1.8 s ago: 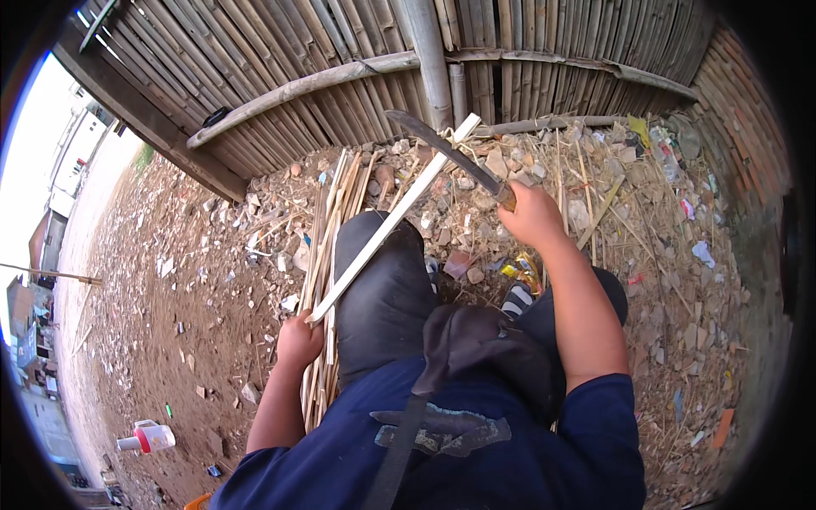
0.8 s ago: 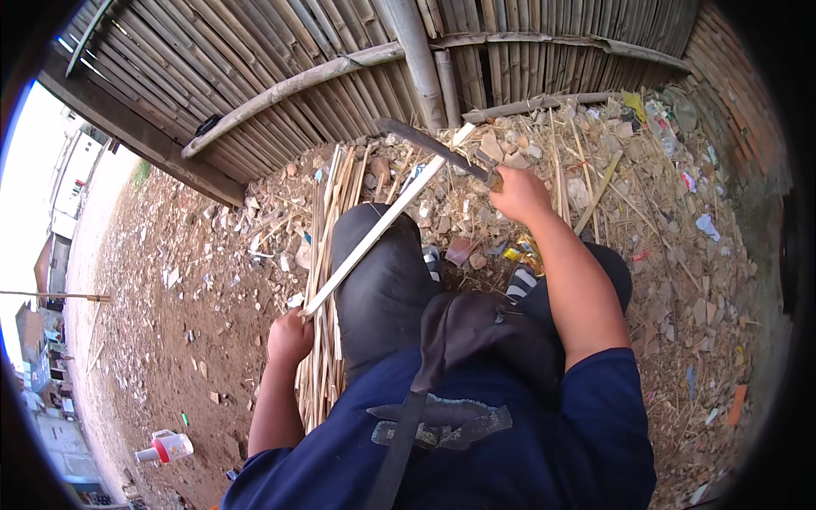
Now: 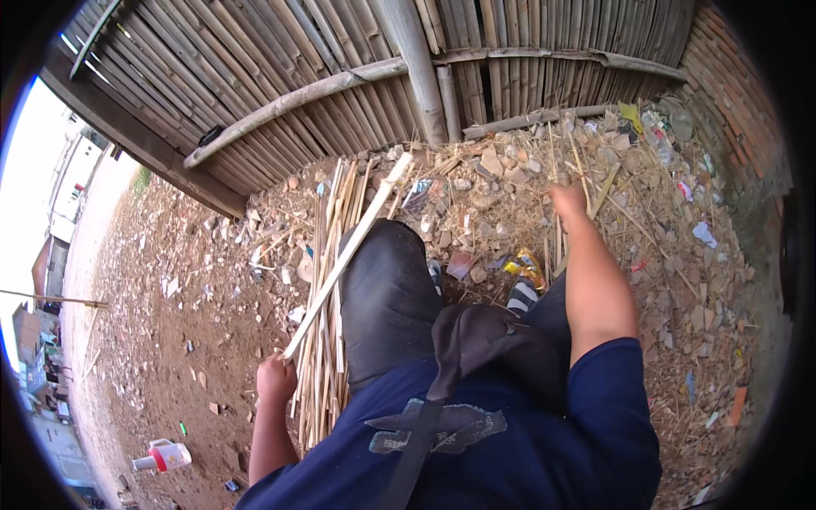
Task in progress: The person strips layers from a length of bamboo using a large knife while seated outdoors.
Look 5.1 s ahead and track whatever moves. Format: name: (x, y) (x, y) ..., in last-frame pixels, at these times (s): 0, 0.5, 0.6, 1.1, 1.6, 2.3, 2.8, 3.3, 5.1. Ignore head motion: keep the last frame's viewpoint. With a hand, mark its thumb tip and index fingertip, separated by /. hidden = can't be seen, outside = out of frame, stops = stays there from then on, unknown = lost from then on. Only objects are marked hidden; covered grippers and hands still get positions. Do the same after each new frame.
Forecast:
large knife with wooden handle: (560, 172) (414, 188) (394, 233) (411, 208) (515, 137) (435, 178) (492, 151) (464, 144) (512, 118)
pale bamboo strip: (349, 252) (385, 239) (391, 237) (381, 235) (363, 253) (380, 245) (375, 244) (382, 240) (358, 114)
left hand: (288, 360)/(287, 357) (309, 345)/(302, 345) (312, 346)/(304, 346) (307, 343)/(301, 341) (298, 362)/(292, 361) (312, 351)/(302, 354) (306, 356)/(300, 357) (316, 347)/(307, 349) (436, 156)/(432, 164)
right hand: (550, 186)/(555, 187) (479, 221)/(481, 211) (468, 235)/(469, 226) (479, 226)/(478, 216) (529, 190)/(532, 187) (492, 213)/(488, 201) (516, 198)/(518, 192) (490, 197)/(494, 189) (471, 200)/(486, 194)

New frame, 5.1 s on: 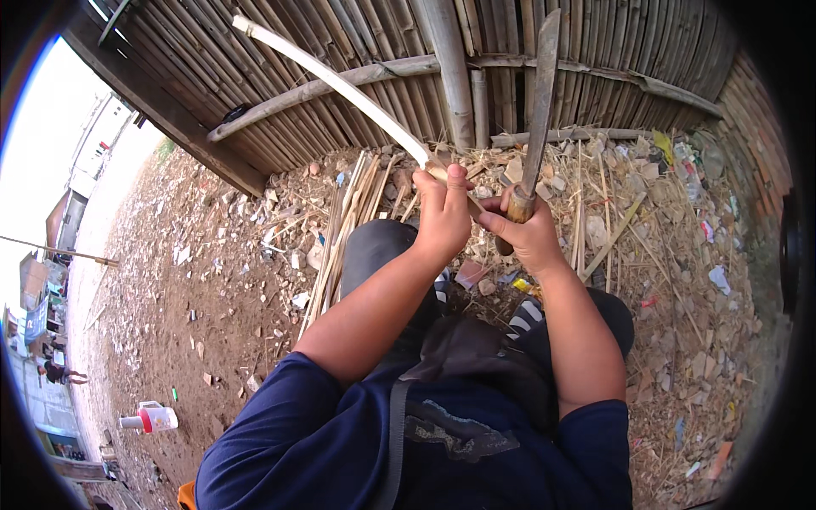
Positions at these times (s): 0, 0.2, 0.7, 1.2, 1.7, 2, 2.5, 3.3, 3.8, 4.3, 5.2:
large knife with wooden handle: (538, 134) (561, 131) (565, 136) (516, 141) (407, 239) (496, 162) (386, 249) (477, 168) (363, 272) (413, 221) (425, 217)
pale bamboo strip: (376, 112) (390, 116) (402, 234) (402, 244) (406, 249) (393, 242) (391, 246) (392, 249) (393, 248) (399, 251) (393, 262)
left hand: (453, 164)/(449, 172) (478, 189)/(471, 186) (287, 248)/(264, 202) (322, 321)/(305, 325) (330, 329)/(312, 333) (322, 333)/(305, 338) (324, 336)/(307, 342) (319, 337)/(300, 343) (330, 337)/(310, 341) (331, 337)/(313, 342) (312, 350)/(295, 355)
right hand: (484, 215)/(500, 211) (504, 204)/(519, 197) (541, 212)/(548, 201) (521, 210)/(533, 202) (477, 265)/(479, 247) (531, 213)/(531, 204) (468, 257)/(466, 243) (509, 224)/(507, 213) (450, 270)/(449, 257) (485, 252)/(479, 231) (488, 253)/(482, 228)

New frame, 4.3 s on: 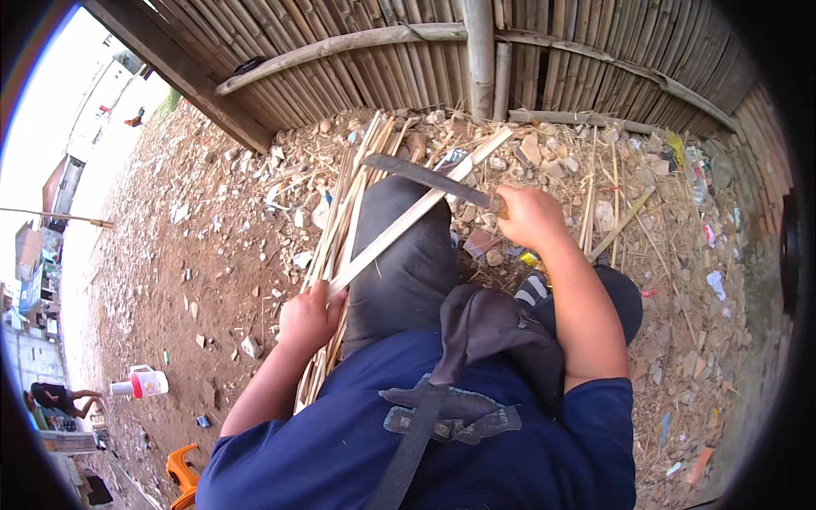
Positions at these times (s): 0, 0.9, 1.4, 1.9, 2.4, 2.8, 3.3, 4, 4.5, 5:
large knife with wooden handle: (437, 180) (450, 177) (521, 129) (465, 162) (459, 156) (458, 160) (459, 165) (456, 171) (464, 157) (421, 211)
pale bamboo strip: (420, 209) (411, 220) (402, 218) (420, 223) (424, 217) (422, 218) (422, 223) (419, 218) stops
left hand: (342, 294)/(321, 299) (320, 307)/(300, 312) (307, 314)/(294, 318) (326, 304)/(313, 306) (324, 311)/(312, 314) (327, 309)/(315, 310) (321, 312)/(308, 315) (331, 305)/(309, 310) stops
right hand: (507, 218)/(503, 197) (510, 220)/(506, 195) (548, 192)/(550, 180) (515, 209)/(517, 193) (519, 208)/(519, 183) (521, 201)/(522, 179) (521, 210)/(517, 190) (510, 216)/(509, 199) (524, 204)/(523, 185) (497, 228)/(493, 216)

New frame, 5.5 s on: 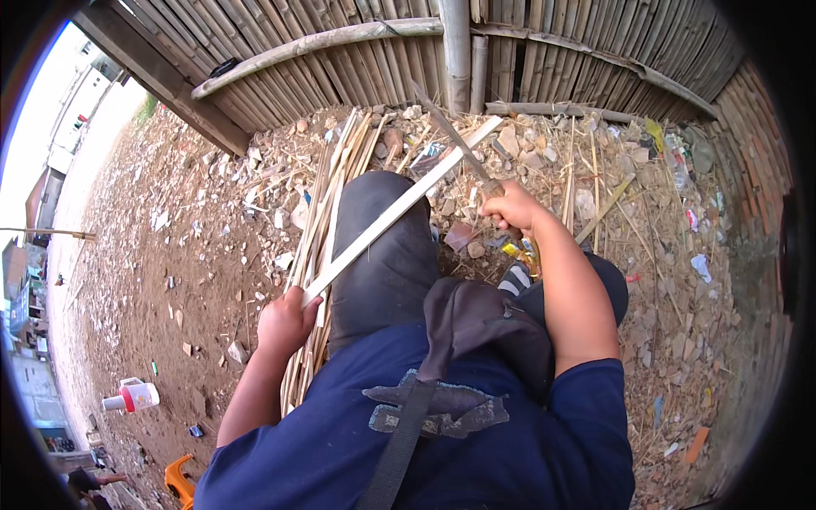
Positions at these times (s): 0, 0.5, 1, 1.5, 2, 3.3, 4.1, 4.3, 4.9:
large knife with wooden handle: (456, 139) (449, 152) (432, 170) (448, 145) (405, 204) (441, 162) (510, 99) (511, 99) (518, 104)
left hand: (317, 300)/(296, 306) (322, 299)/(301, 304) (320, 299)/(301, 304) (322, 301)/(302, 304) (321, 302)/(301, 305) (321, 300)/(303, 301) (303, 306)/(288, 305) (306, 307)/(291, 304) (320, 293)/(301, 272)
right hand: (484, 209)/(481, 207) (510, 195)/(506, 178) (482, 208)/(482, 192) (500, 192)/(501, 178) (481, 211)/(474, 195) (501, 198)/(496, 188) (503, 160)/(508, 158) (489, 155)/(492, 155) (486, 152)/(488, 148)

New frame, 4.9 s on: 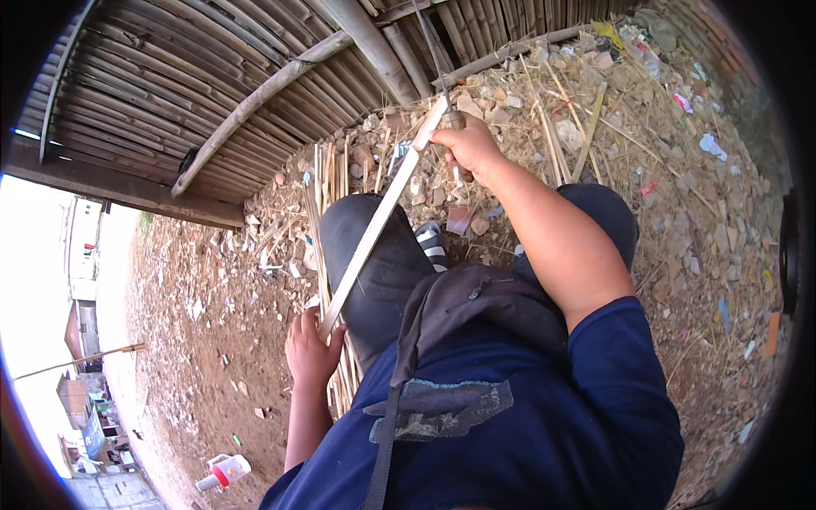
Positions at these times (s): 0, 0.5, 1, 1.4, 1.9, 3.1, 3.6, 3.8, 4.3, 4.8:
large knife with wooden handle: (440, 74) (361, 205) (398, 145) (393, 157) (403, 143) (397, 159) (436, 101) (406, 140) (398, 157) (397, 148)
pale bamboo strip: (383, 213) (388, 209) (380, 201) (374, 213) (381, 212) (369, 215) (346, 226) (349, 223) (377, 219) (376, 214)
left hand: (337, 325)/(314, 314) (337, 317)/(326, 327) (337, 315)/(323, 325) (325, 324)/(311, 336) (328, 323)/(319, 334) (309, 331)/(300, 337) (278, 341)/(272, 349) (290, 337)/(284, 345) (312, 332)/(304, 340) (318, 331)/(310, 336)
right hand: (431, 135)/(434, 130) (443, 199)/(433, 194) (477, 162)/(467, 152) (469, 171)/(460, 162) (477, 166)/(471, 157) (472, 168)/(464, 163) (493, 137)/(488, 126) (477, 160)/(471, 153) (468, 170)/(463, 163) (470, 164)/(464, 153)

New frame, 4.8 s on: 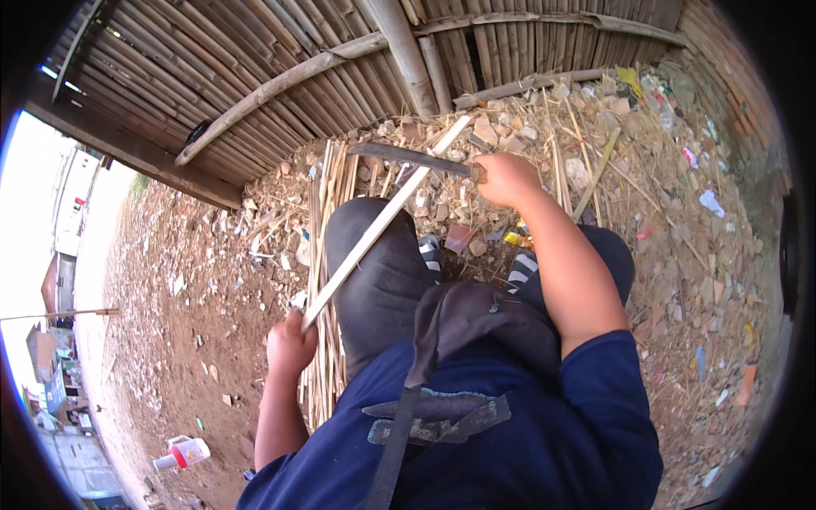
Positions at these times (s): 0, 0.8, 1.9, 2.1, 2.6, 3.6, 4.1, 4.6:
large knife with wooden handle: (418, 158) (469, 146) (663, 269) (644, 301) (619, 270) (580, 229) (608, 207) (618, 205)
pale bamboo strip: (384, 219) (316, 242) hidden hidden hidden hidden hidden hidden
greenish bamboo strip: (597, 175) (597, 175) (597, 175) (597, 175) (597, 175) (607, 175) (630, 193) (619, 189)
left hand: (307, 326)/(298, 329) (323, 319)/(314, 326) (335, 330)/(326, 319) (338, 331)/(328, 320) (326, 333)/(311, 321) (306, 339)/(295, 337) (397, 155)/(389, 134) (603, 227)/(586, 250)
right hand: (486, 187)/(482, 175) (484, 187)/(491, 180) (636, 295)/(640, 304) (621, 317)/(624, 323) (569, 335)/(574, 332) (548, 248)/(551, 249) (582, 258)/(581, 248) (586, 268)/(585, 249)

